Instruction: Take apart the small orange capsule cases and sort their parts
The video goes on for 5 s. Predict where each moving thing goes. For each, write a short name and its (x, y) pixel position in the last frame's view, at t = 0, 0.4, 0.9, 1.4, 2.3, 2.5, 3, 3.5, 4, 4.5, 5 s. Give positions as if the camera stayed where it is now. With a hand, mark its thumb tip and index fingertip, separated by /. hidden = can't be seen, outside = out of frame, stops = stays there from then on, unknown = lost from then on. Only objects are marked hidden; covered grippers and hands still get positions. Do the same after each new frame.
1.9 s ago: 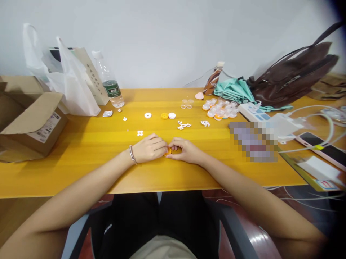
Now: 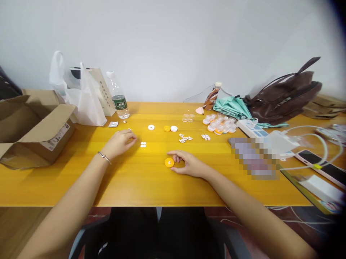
orange capsule base: (169, 163) (169, 162) (167, 154) (141, 126) (145, 127) stops
small white round piece: hidden hidden (170, 163) (170, 163) (171, 164) (170, 164) (170, 163) (170, 162) (123, 129) (127, 129) (125, 130)
orange capsule base: hidden hidden hidden hidden hidden hidden hidden hidden hidden (214, 127) (168, 160)
clear capsule lid: hidden hidden hidden hidden hidden hidden hidden hidden hidden (208, 122) (169, 156)
left hand: (137, 139)/(136, 141) (170, 170)/(170, 158) (166, 158)/(166, 150) (144, 128)/(141, 126) (171, 164)/(171, 164) (171, 163)/(171, 164) (169, 163)/(169, 164) (169, 161)/(168, 161) (123, 129)/(121, 129) (125, 130)/(125, 130) (165, 164)/(165, 154)
right hand: (173, 167)/(168, 156) (176, 164)/(174, 158) (176, 156)/(177, 153) (176, 156)/(176, 154) (177, 153)/(177, 153) (177, 153)/(176, 154) (190, 139)/(189, 139) (215, 126)/(219, 123) (211, 126)/(213, 121) (206, 125)/(208, 118) (170, 162)/(169, 151)

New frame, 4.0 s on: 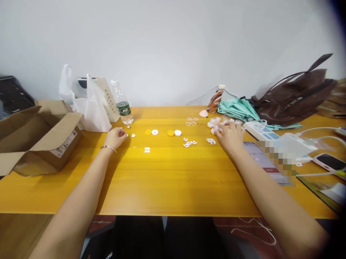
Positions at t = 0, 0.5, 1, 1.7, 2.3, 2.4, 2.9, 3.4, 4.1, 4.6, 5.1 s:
orange capsule base: hidden (219, 131) (172, 167) (170, 169) (171, 172) (171, 172) (170, 172) stops
clear capsule lid: hidden (213, 127) (173, 163) (171, 167) (172, 170) (172, 169) (171, 170) (171, 169) (168, 172) (184, 123) (184, 123)
left hand: (127, 134)/(125, 135) (129, 136)/(129, 136) (170, 171)/(169, 161) (174, 180)/(166, 167) (171, 180)/(169, 171) (170, 180)/(170, 172) (172, 181)/(174, 169) (172, 181)/(173, 169) (171, 180)/(169, 171) (173, 182)/(171, 171) (174, 182)/(171, 171)
right hand: (216, 130)/(218, 125) (211, 129)/(213, 122) (174, 169)/(173, 157) (165, 178)/(175, 170) (167, 175)/(170, 170) (170, 178)/(170, 170) (169, 176)/(169, 164) (168, 174)/(170, 167) (173, 176)/(172, 177) (183, 131)/(184, 124) (184, 123)/(183, 119)

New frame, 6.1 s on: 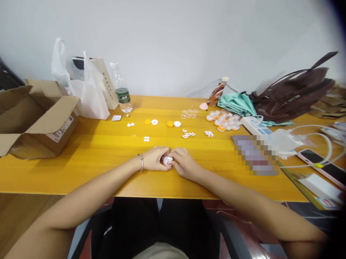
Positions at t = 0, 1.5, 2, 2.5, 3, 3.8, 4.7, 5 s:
white plastic inner frame: (169, 160) (179, 140) (171, 145) (171, 144) (171, 144) stops
left hand: (171, 168)/(166, 159) (170, 168)/(168, 152) (172, 151)/(176, 139) (173, 149)/(174, 142) (173, 151)/(173, 144) (169, 146)/(171, 143) (172, 147)/(169, 146) (173, 146)/(169, 145)
right hand: (170, 161)/(168, 161) (176, 148)/(178, 143) (176, 142)/(173, 145) (175, 143)/(173, 148) (174, 145)/(176, 142) (174, 144)/(174, 144) (171, 146)/(169, 144) (171, 145)/(169, 144)

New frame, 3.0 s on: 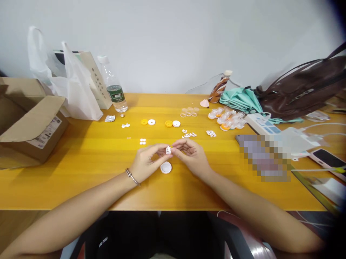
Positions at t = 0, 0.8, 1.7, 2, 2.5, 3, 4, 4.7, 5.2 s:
white plastic inner frame: (168, 150) (170, 149) (168, 151) (167, 151) (166, 148) (166, 146) (159, 139) (164, 143) (168, 150)
small white plastic clip: hidden hidden hidden hidden (170, 149) (171, 147) (194, 129) (185, 131) (185, 129)
left hand: (170, 157)/(170, 148) (166, 150)/(168, 147) (170, 152)/(167, 150) (170, 150)/(167, 149) (167, 148)/(166, 146) (169, 151)/(168, 146) (160, 142)/(164, 137) (166, 147)/(169, 144) (170, 152)/(172, 155)
right hand: (171, 150)/(174, 147) (171, 149)/(172, 148) (169, 151)/(166, 148) (169, 150)/(167, 148) (170, 146)/(169, 146) (168, 150)/(169, 146) (196, 126)/(195, 126) (187, 133)/(185, 132) (174, 145)/(171, 142)

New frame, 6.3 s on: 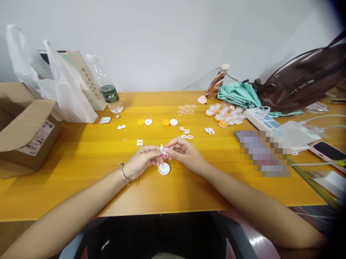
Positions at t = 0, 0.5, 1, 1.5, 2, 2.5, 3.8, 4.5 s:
white capsule disc: (164, 168) (164, 168) (164, 168) (164, 168) (164, 168) (164, 168) (164, 167) (153, 134)
white plastic inner frame: (162, 149) (162, 149) (157, 143) (160, 147) (170, 142) (216, 130) (216, 133) (216, 133)
small white plastic clip: (166, 152) (168, 151) (182, 131) (178, 132) stops
left hand: (164, 152)/(165, 157) (161, 150)/(163, 156) (158, 146)/(159, 153) (161, 151)/(161, 156) (165, 151)/(168, 157) (163, 149)/(165, 155) (166, 176)/(166, 166) (155, 138)/(155, 132)
right hand: (166, 151)/(167, 149) (168, 150)/(172, 150) (183, 131)/(183, 132) (164, 154)/(162, 144) (172, 140)/(173, 139) (216, 129)/(215, 129) (164, 181)/(167, 163) (167, 175)/(166, 163)

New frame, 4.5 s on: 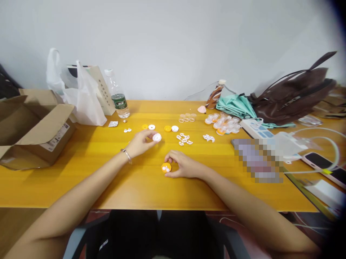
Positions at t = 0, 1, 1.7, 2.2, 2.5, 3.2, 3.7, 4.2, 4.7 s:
white capsule disc: (157, 137) (169, 126) stops
tiny white gear: (164, 168) (165, 168) (166, 168) (166, 168) (166, 168) (164, 162) (139, 144) stops
left hand: (158, 141)/(158, 136) (167, 127)/(166, 117) (165, 166)/(165, 168) (166, 167)/(165, 166) (165, 166)/(165, 166) (162, 161)/(161, 162) (140, 143)/(139, 145) (165, 165)/(170, 167) (169, 168)/(168, 169)

